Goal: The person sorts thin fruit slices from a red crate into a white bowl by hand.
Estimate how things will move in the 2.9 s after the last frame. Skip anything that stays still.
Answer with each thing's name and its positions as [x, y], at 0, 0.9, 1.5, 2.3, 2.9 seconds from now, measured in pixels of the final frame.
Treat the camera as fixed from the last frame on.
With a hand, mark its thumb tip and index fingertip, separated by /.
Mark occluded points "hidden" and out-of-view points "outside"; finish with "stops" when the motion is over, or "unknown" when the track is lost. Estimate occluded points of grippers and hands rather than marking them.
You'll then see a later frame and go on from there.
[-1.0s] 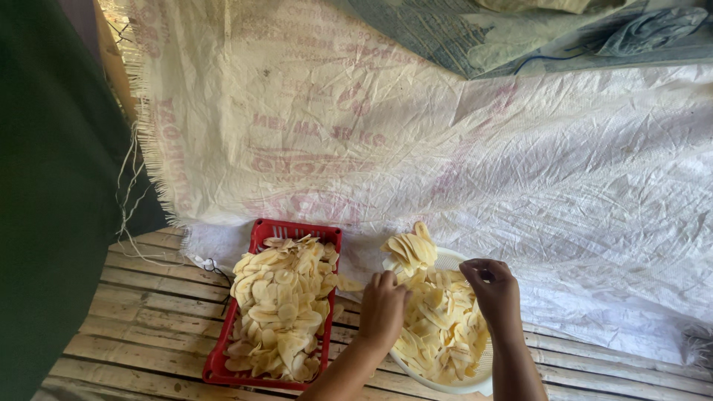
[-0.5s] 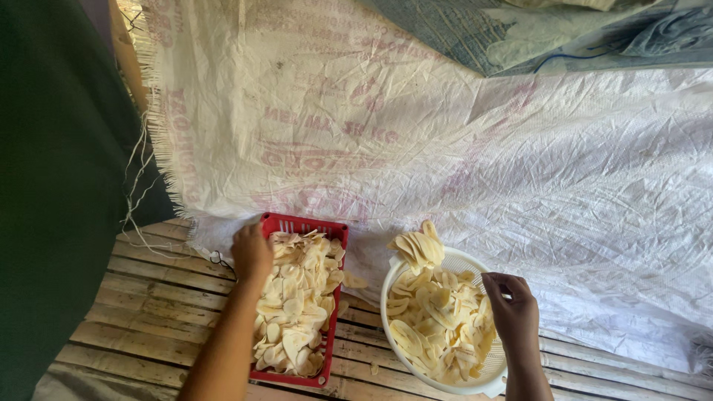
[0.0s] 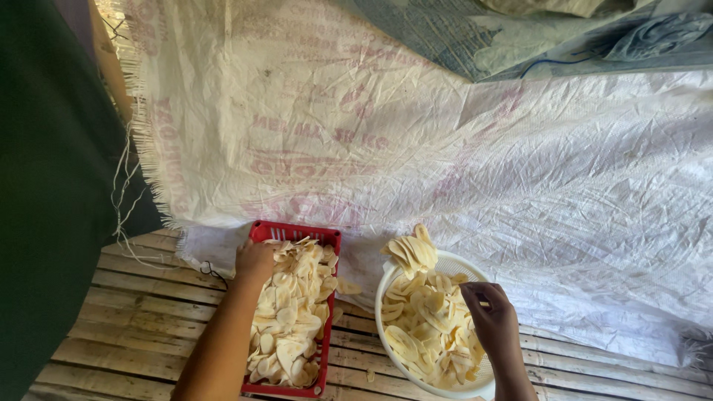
handful of pale yellow fruit slices: hidden [310, 266] [354, 289] [352, 289] [361, 286]
left hand: [273, 261]/[267, 254] [302, 257]/[319, 250] [358, 304]/[355, 276] [375, 305]/[355, 280] [378, 306]/[369, 280]
right hand: [465, 291]/[463, 287] [392, 304]/[387, 295] [366, 324]/[371, 293] [396, 322]/[394, 305] [403, 326]/[395, 315]

